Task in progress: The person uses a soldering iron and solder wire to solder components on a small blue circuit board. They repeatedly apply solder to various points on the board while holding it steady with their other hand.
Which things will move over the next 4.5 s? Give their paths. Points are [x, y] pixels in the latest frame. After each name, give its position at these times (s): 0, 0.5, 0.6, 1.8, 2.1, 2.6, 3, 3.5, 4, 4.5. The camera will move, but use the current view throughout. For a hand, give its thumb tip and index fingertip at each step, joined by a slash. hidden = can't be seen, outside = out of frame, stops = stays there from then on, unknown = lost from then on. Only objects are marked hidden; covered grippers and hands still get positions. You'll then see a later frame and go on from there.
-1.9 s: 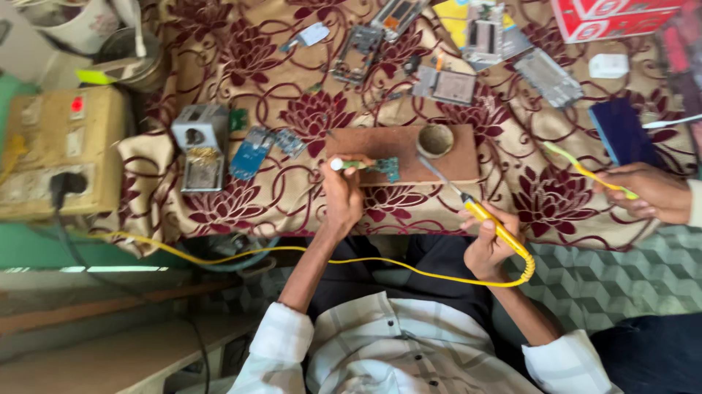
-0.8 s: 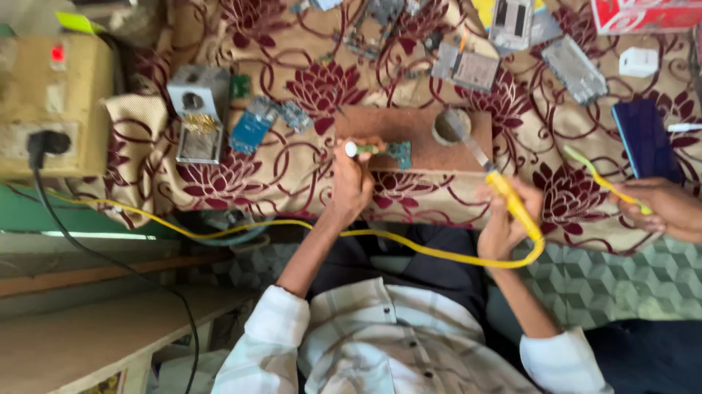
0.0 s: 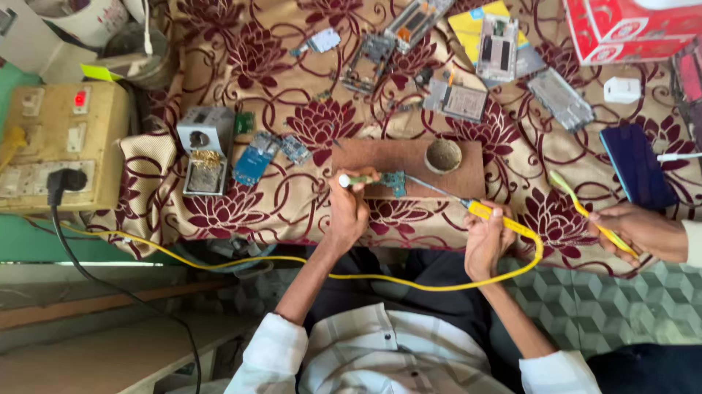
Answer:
yellow soldering iron: [483, 211] [481, 217] [481, 215] [476, 209] [470, 192] [449, 190] [522, 195] [500, 182] [488, 209] [478, 215]
right hand: [497, 214]/[484, 209] [498, 214]/[485, 213] [498, 214]/[485, 213] [488, 205]/[485, 209] [481, 184]/[479, 192] [447, 177]/[458, 196] [537, 187]/[526, 193] [516, 175]/[505, 179] [494, 227]/[498, 213] [493, 217]/[483, 209]

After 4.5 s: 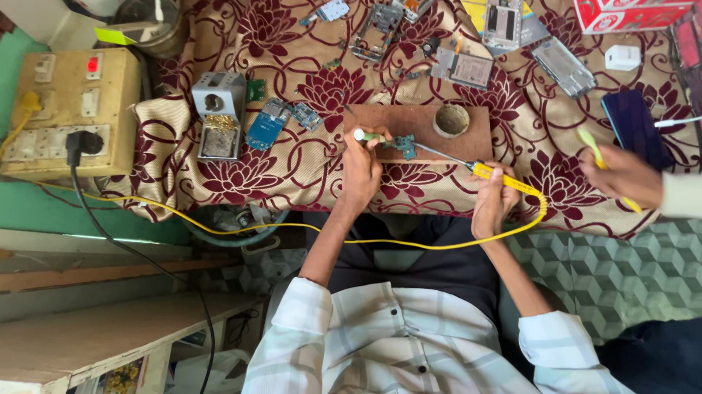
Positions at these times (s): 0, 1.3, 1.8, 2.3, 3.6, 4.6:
yellow soldering iron: [485, 172] [489, 163] [490, 162] [488, 161] [491, 160] [522, 158]
right hand: [500, 172]/[489, 165] [504, 160]/[490, 157] [505, 158]/[489, 158] [503, 158]/[490, 160] [506, 158]/[493, 160] [528, 162]/[525, 154]

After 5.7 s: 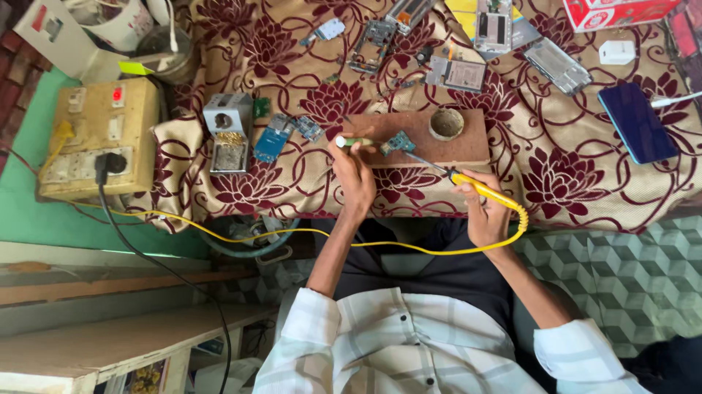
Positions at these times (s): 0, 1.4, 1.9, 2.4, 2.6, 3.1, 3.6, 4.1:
yellow soldering iron: [463, 181] [457, 191] [454, 195] [472, 185] [486, 181] [496, 158] [477, 213] [475, 215]
green screwdriver with white cap: [354, 142] [363, 147] [364, 131] [357, 151] [357, 145] [356, 151] [361, 142] [378, 153]
small blue-green circuit board: [400, 142] [396, 148] [395, 151] [393, 154] [393, 149] [393, 153] [396, 156] [402, 153]
left hand: [354, 152]/[352, 138] [358, 150]/[362, 143] [361, 142]/[363, 128] [357, 150]/[359, 144] [356, 152]/[358, 143] [354, 153]/[357, 145] [358, 152]/[357, 140] [372, 167]/[377, 152]
right hand: [466, 186]/[466, 174] [458, 194]/[457, 181] [458, 200]/[457, 187] [477, 195]/[477, 180] [493, 190]/[495, 176] [505, 154]/[501, 149] [481, 223]/[485, 207] [480, 226]/[481, 209]

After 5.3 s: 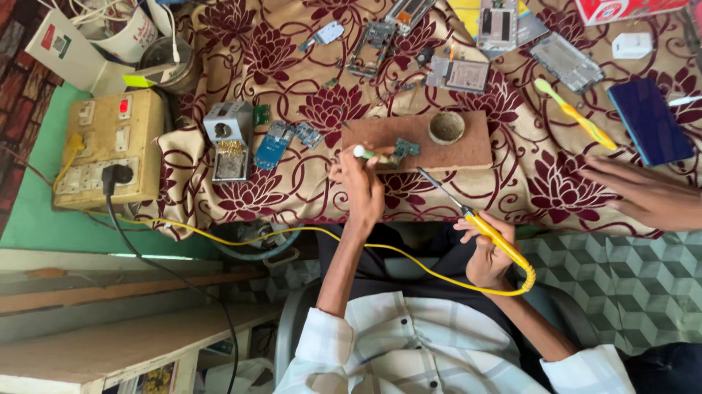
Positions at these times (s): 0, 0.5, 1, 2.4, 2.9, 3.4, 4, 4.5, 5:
yellow soldering iron: [477, 222] [476, 221] [484, 212] [474, 172] [455, 165] [462, 169] [480, 192] [471, 192] [487, 186]
green screwdriver with white cap: [371, 155] [347, 144] [361, 144] [356, 152] [360, 155] [352, 155] [363, 163] [364, 165] [367, 168]
small blue-green circuit board: [405, 149] [398, 149] [401, 152] [394, 150] [396, 152] [396, 160] [401, 163] [401, 160] [400, 157]
left hand: [368, 163]/[367, 145] [345, 151]/[344, 137] [358, 146]/[361, 136] [351, 160]/[354, 147] [355, 161]/[356, 153] [351, 156]/[352, 147] [357, 167]/[357, 158] [360, 167]/[361, 161] [360, 173]/[363, 162]
right hand: [483, 233]/[485, 213] [480, 233]/[483, 215] [491, 224]/[492, 205] [495, 169]/[479, 166] [468, 168]/[459, 159] [476, 178]/[468, 165] [493, 197]/[485, 186] [481, 194]/[477, 185] [502, 191]/[495, 179]

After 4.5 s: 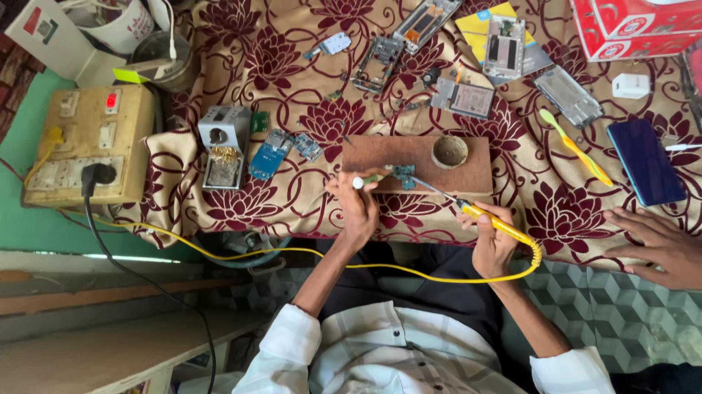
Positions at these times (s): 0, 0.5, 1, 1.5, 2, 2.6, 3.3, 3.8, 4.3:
yellow soldering iron: [473, 212] [490, 207] [488, 192] [492, 189] [489, 193] [488, 196] [487, 195] [484, 202] [494, 202]
left hand: [363, 181]/[366, 175] [363, 186]/[367, 176] [363, 189]/[373, 175] [361, 186]/[368, 176] [362, 187]/[370, 177] [361, 189]/[369, 176] [359, 190]/[368, 177] [360, 198]/[369, 180] [366, 197]/[363, 173]
right hand: [483, 215]/[479, 205] [505, 214]/[497, 201] [511, 189]/[490, 185] [518, 189]/[494, 180] [511, 190]/[489, 188] [513, 192]/[490, 189] [506, 191]/[489, 189] [498, 195]/[485, 197] [513, 194]/[494, 192]

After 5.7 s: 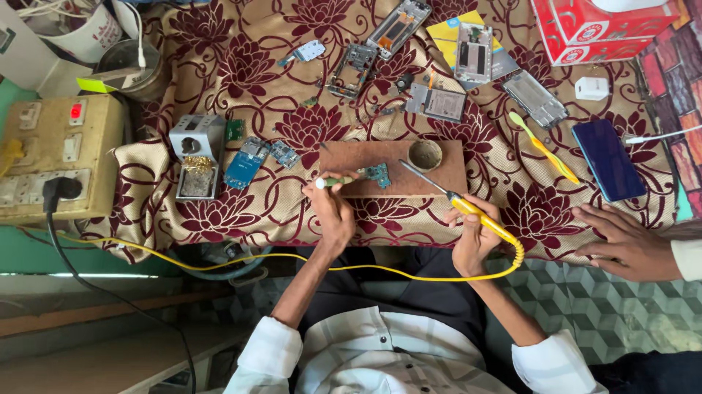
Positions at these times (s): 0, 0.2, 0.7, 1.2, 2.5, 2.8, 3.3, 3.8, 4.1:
yellow soldering iron: [464, 206] [453, 210] [451, 209] [456, 207] [458, 205] [457, 204] [447, 191] [463, 183] [470, 180]
right hand: [470, 214]/[468, 198] [459, 217]/[457, 198] [460, 219]/[456, 202] [473, 207]/[459, 197] [473, 202]/[458, 197] [473, 201]/[460, 198] [457, 184]/[450, 184] [472, 174]/[464, 174] [484, 174]/[472, 172]

